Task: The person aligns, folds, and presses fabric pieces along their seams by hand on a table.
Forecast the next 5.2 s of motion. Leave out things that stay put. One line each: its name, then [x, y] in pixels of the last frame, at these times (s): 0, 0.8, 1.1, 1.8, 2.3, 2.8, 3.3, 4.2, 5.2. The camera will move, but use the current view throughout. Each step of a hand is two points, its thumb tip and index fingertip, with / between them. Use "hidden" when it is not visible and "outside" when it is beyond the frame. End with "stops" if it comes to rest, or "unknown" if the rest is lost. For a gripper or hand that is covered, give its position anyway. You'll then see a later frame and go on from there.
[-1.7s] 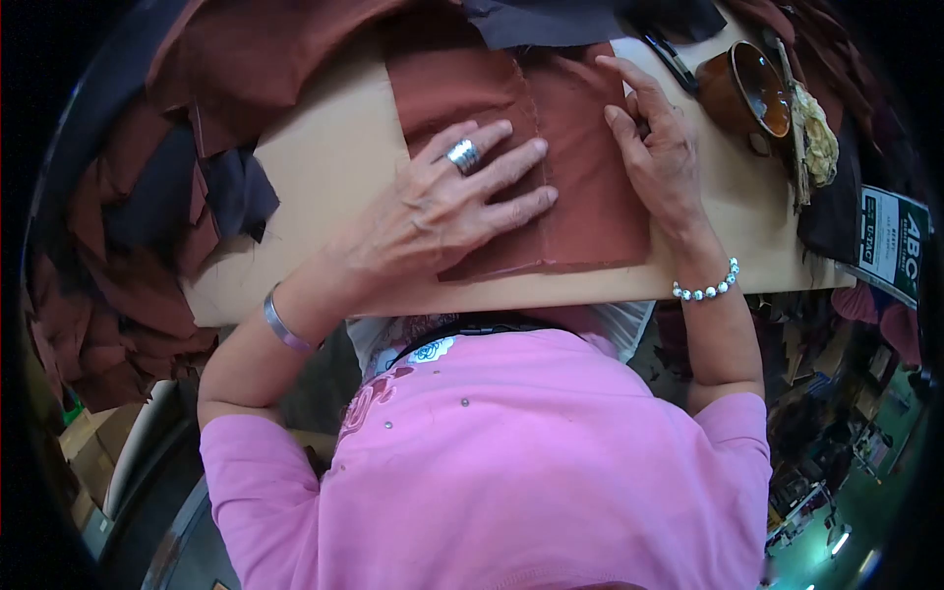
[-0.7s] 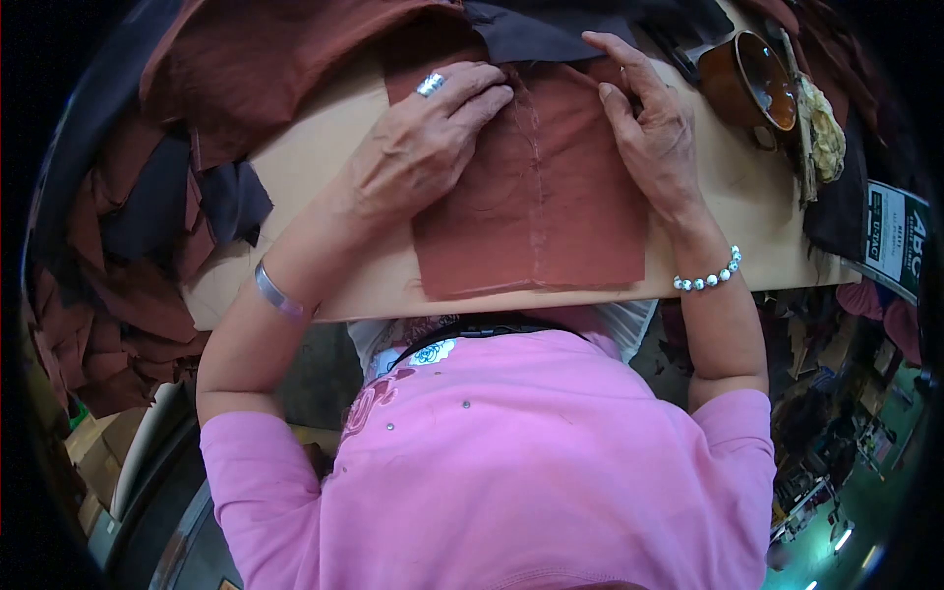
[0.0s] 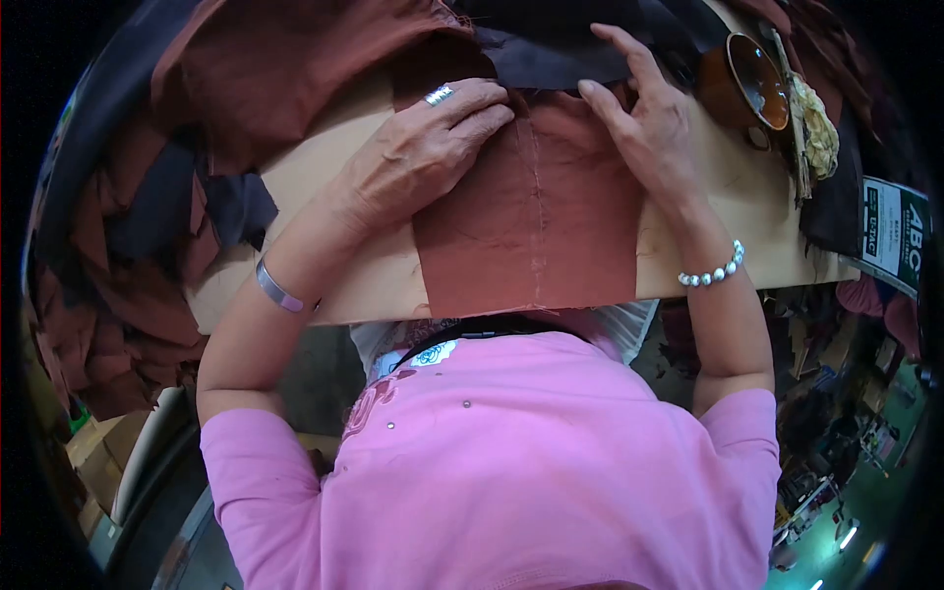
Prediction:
rust-brown and dark gray sewn fabric piece: [509, 125] [508, 126] [495, 114] [490, 102] [488, 96] [490, 97] [489, 96] [491, 91] [494, 88]
left hand: [473, 137]/[511, 113] [475, 131]/[526, 113] [508, 70]/[528, 51] [517, 23]/[494, 2] [517, 6]/outside [526, 17]/[519, 2] [530, 9]/outside [539, 3]/outside [511, 3]/outside
right hand: [598, 92]/[590, 37] [605, 77]/[599, 22] [544, 158]/[524, 127] [529, 151]/[515, 118] [527, 140]/[516, 110] [527, 140]/[514, 111] [528, 130]/[523, 98] [527, 131]/[528, 95] [531, 128]/[524, 72]

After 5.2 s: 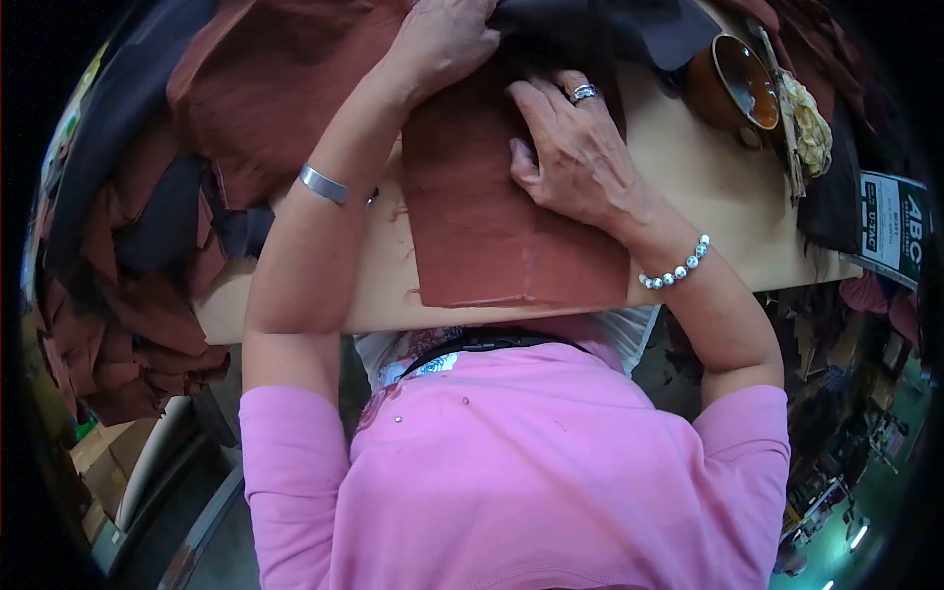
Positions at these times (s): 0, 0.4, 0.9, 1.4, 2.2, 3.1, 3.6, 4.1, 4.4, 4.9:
left hand: [499, 18]/[513, 4] [501, 21]/[526, 1] [494, 31]/[486, 13] [483, 47]/[484, 17] [492, 49]/[478, 10] [480, 57]/[485, 10] [481, 27]/[476, 8] [475, 21]/[464, 13] stops
right hand: [523, 141]/[514, 86] [522, 135]/[514, 80] [521, 134]/[511, 76] [527, 131]/[516, 79] [540, 280]/[526, 247] [531, 281]/[521, 269] [737, 127]/[749, 80] [746, 120]/[764, 103] [567, 105]/[541, 79] [543, 83]/[507, 62]

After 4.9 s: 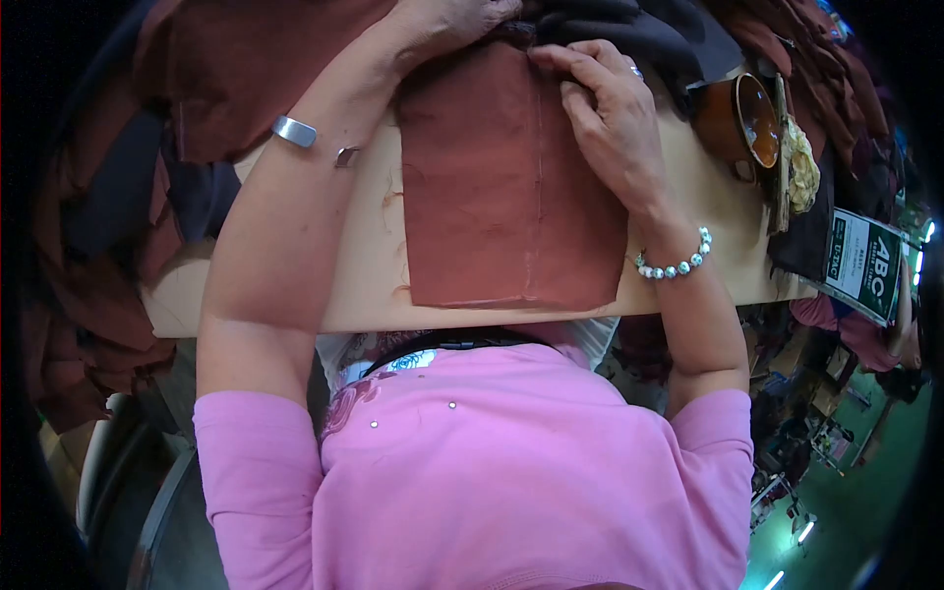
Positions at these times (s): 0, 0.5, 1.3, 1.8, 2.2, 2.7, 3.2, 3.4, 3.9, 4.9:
right hand: [569, 83]/[537, 54] [568, 145]/[537, 110] [547, 297]/[531, 254] [739, 173]/[759, 134] [749, 163]/[767, 129] [580, 86]/[553, 58] [568, 86]/[524, 62] [565, 124]/[519, 102] [559, 220]/[519, 213] [741, 159]/[759, 132]

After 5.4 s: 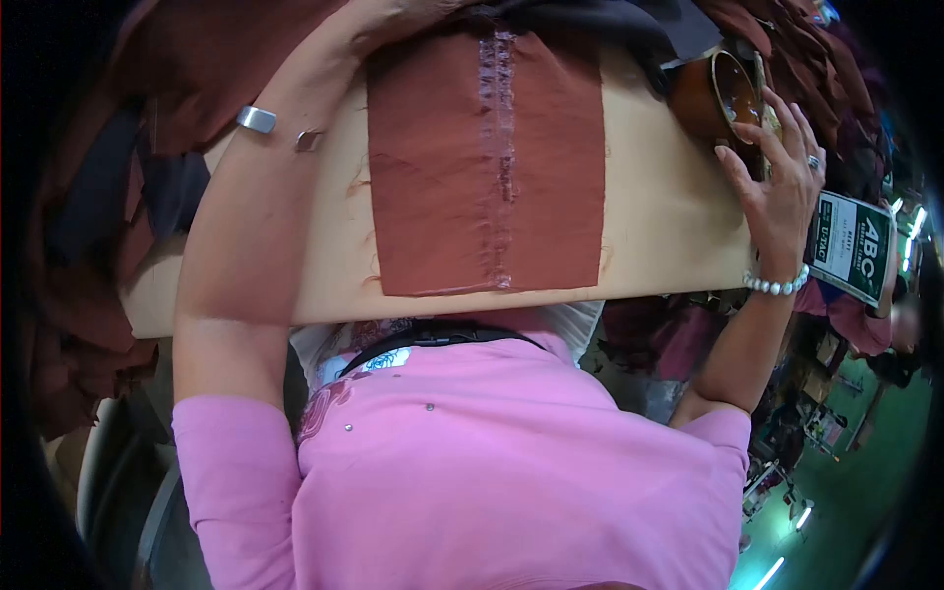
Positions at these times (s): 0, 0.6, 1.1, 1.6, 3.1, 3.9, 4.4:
rust-brown and dark gray sewn fabric piece: [475, 77] [462, 81] [466, 80] [396, 16] [143, 100] [244, 27] [258, 6]
right hand: [728, 142]/[743, 126] [532, 177]/[491, 148] [530, 279]/[510, 274] [541, 91]/[504, 72] outside outside outside

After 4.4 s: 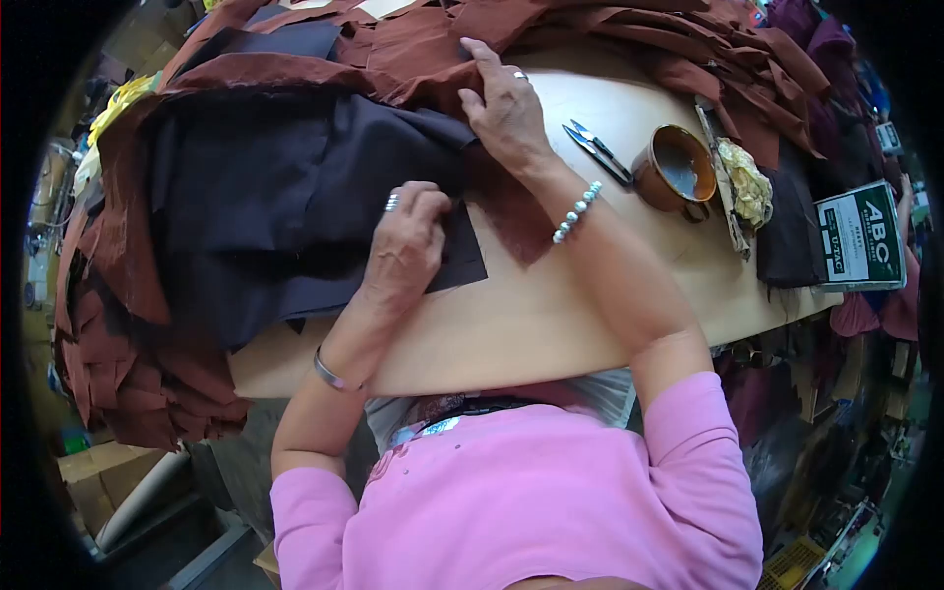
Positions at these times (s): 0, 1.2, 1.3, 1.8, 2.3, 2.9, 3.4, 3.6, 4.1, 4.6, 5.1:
rust-brown and dark gray sewn fabric piece: [332, 192] [340, 176] [340, 179] [350, 172] [356, 180] [353, 193] [362, 208] [364, 211] [372, 220] [371, 230] [372, 234]
left hand: [436, 219]/[447, 200] [393, 110]/[400, 96] [427, 146]/[429, 129] [400, 167]/[391, 143] [445, 228]/[437, 166] [451, 206]/[441, 171] [474, 228]/[445, 154] [476, 235]/[453, 162] [481, 264]/[466, 205] [476, 319]/[492, 294] [475, 343]/[498, 316]
right hand: [465, 91]/[472, 39] [477, 80]/[487, 40] [468, 64]/[485, 35] [522, 90]/[524, 47] [512, 95]/[501, 58] [498, 96]/[522, 55] [545, 147]/[548, 109] [529, 203]/[537, 128] [542, 202]/[545, 139] [555, 268]/[558, 205] [555, 293]/[558, 234]

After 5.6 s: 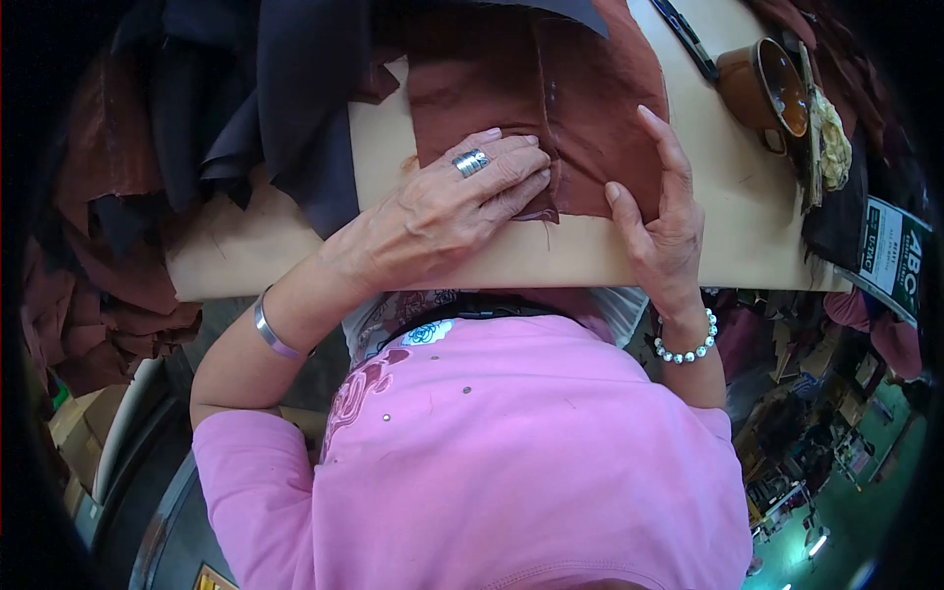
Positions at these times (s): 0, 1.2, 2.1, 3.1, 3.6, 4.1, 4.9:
rust-brown and dark gray sewn fabric piece: [361, 56] [365, 46] [363, 43] [362, 43] [366, 45] [406, 73] [426, 69]
left hand: [498, 223]/[547, 179] [507, 184]/[552, 148] [489, 123]/[545, 98] [513, 91]/[551, 68] [514, 91]/[548, 70] [494, 129]/[517, 112] [486, 146]/[529, 132]
right hand: [617, 186]/[643, 113] [623, 116]/[623, 47] [637, 79]/[629, 8] [564, 228]/[537, 191] [556, 230]/[540, 181] [567, 298]/[543, 276] [631, 78]/[642, 8]

